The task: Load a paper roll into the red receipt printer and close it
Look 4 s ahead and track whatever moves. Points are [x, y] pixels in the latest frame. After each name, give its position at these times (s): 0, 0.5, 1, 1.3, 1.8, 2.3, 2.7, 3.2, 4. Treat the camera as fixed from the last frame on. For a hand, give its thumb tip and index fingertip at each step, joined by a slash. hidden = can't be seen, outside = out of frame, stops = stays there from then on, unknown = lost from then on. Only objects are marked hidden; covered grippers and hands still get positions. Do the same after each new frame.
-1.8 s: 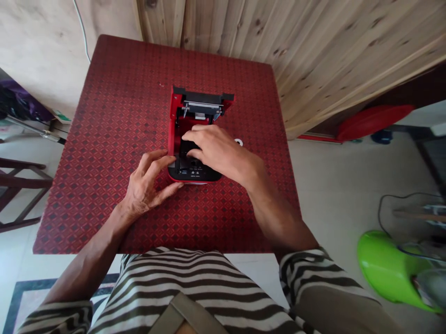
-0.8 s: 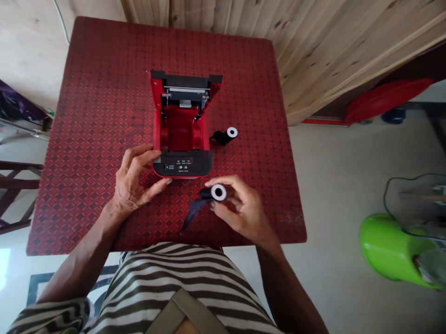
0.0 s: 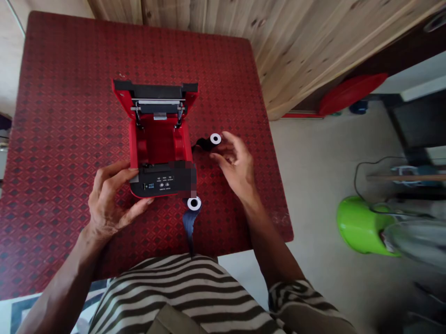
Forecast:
red and black receipt printer lid: [156, 99] [156, 99] [156, 99] [156, 99] [156, 99] [156, 99] [161, 116] [159, 138] [156, 108]
black paper roll with white end: [213, 141] [187, 146] [156, 153] [159, 150] [152, 154] [153, 156] [154, 160] stops
left hand: [152, 195]/[136, 168] [153, 199]/[138, 170] [152, 200]/[139, 172] [152, 200]/[138, 172] [146, 201]/[135, 172] [120, 171]/[111, 142] [124, 120]/[138, 94] [159, 208]/[155, 159] [146, 197]/[135, 175]

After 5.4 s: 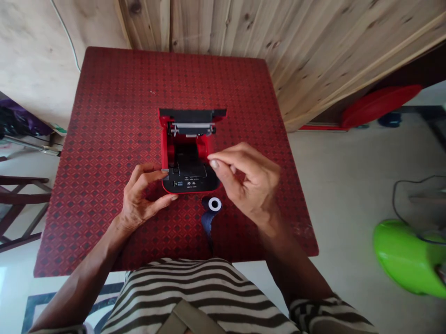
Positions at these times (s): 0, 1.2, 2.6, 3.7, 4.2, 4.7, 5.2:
dark paper roll with long bluish tail: [213, 204] [213, 204] [213, 204] [213, 204] [214, 209] [178, 154] [181, 155]
black paper roll with white end: [187, 153] [179, 151] [186, 157] [230, 139] stops
right hand: [214, 159]/[205, 162] [183, 149]/[176, 145] [188, 154]/[180, 159] [232, 156]/[241, 142] [215, 211]/[204, 201] [193, 155]/[183, 154] [189, 152]/[185, 155]

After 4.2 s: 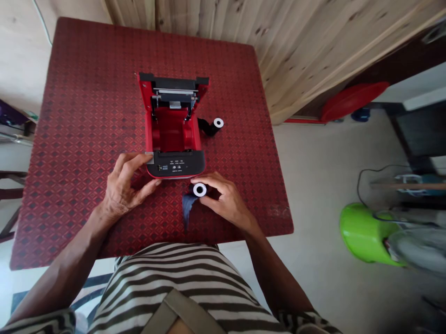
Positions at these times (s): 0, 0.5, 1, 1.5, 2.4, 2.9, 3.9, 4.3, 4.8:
red and black receipt printer lid: [174, 90] [174, 90] [174, 90] [174, 90] [174, 125] [173, 126] [173, 91] stops
dark paper roll with long bluish tail: [199, 190] [170, 135] [173, 139] [164, 146] hidden hidden hidden hidden hidden
left hand: [160, 180]/[152, 155] [159, 182]/[152, 156] [159, 182]/[153, 156] [149, 169]/[135, 135] [158, 161]/[170, 142] [174, 182]/[172, 145] [157, 179]/[151, 157] stops
right hand: [201, 195]/[191, 186] [179, 139]/[168, 138] [176, 138]/[172, 141] [170, 152]/[162, 151] [180, 161]/[169, 163] [176, 164]/[167, 163] [199, 164]/[195, 166] stops

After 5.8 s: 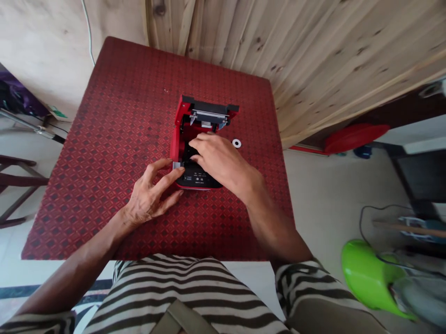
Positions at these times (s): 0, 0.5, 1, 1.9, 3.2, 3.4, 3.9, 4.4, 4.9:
dark paper roll with long bluish tail: [191, 151] [190, 147] [217, 153] [230, 198] stops
black paper roll with white end: [236, 144] [236, 144] [236, 144] [236, 144] [195, 148] [195, 149] [191, 152] [195, 152] [195, 152]
left hand: [178, 191]/[182, 169] [178, 189]/[182, 169] [178, 188]/[182, 168] [178, 185]/[185, 165] [178, 189]/[182, 166] [178, 189]/[183, 166] [178, 189]/[183, 166] [178, 190]/[176, 156] [200, 128]/[196, 89]
right hand: [193, 154]/[189, 154] [193, 149]/[185, 144] [213, 165]/[216, 154] [249, 171]/[248, 165] [201, 150]/[191, 151] [202, 150]/[193, 153] [197, 144]/[189, 149] [190, 169]/[185, 168] [182, 162]/[182, 159]

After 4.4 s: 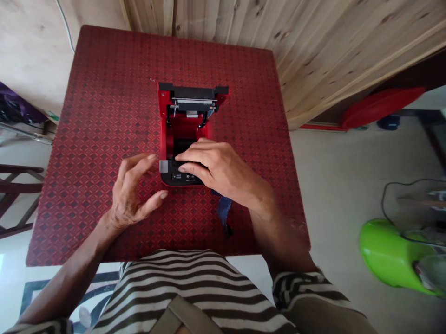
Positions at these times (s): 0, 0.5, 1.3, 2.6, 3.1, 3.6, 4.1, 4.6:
red and black receipt printer lid: [193, 98] [194, 95] [195, 96] [191, 132] stops
left hand: [167, 190]/[157, 156] [181, 121]/[172, 75] [164, 116]/[152, 78] [174, 181]/[185, 152] [174, 188]/[172, 156] [174, 188]/[169, 159] [176, 191]/[168, 160] [175, 192]/[166, 165]
right hand: [178, 166]/[174, 165] [169, 160]/[171, 156] [183, 144]/[173, 145] [178, 171]/[175, 171] [235, 146]/[231, 134] [226, 152]/[203, 155] [224, 156]/[208, 171] [228, 156]/[207, 161]

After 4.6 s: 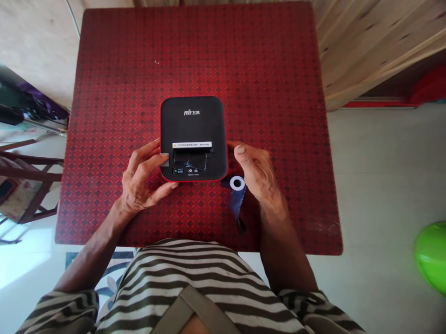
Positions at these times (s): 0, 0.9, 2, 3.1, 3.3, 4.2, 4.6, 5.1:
dark paper roll with long bluish tail: [235, 184] [235, 184] [235, 184] [235, 184] [235, 184] [240, 185] [192, 131] [192, 137]
black paper roll with white end: hidden hidden [187, 139] [255, 123] [251, 124] [249, 125] hidden hidden
right hand: [236, 144]/[214, 151] [235, 141]/[217, 149] [197, 134]/[184, 136] [249, 125]/[260, 118] [242, 132]/[250, 121] [239, 195]/[236, 179] [198, 138]/[188, 135] [195, 136]/[192, 140]

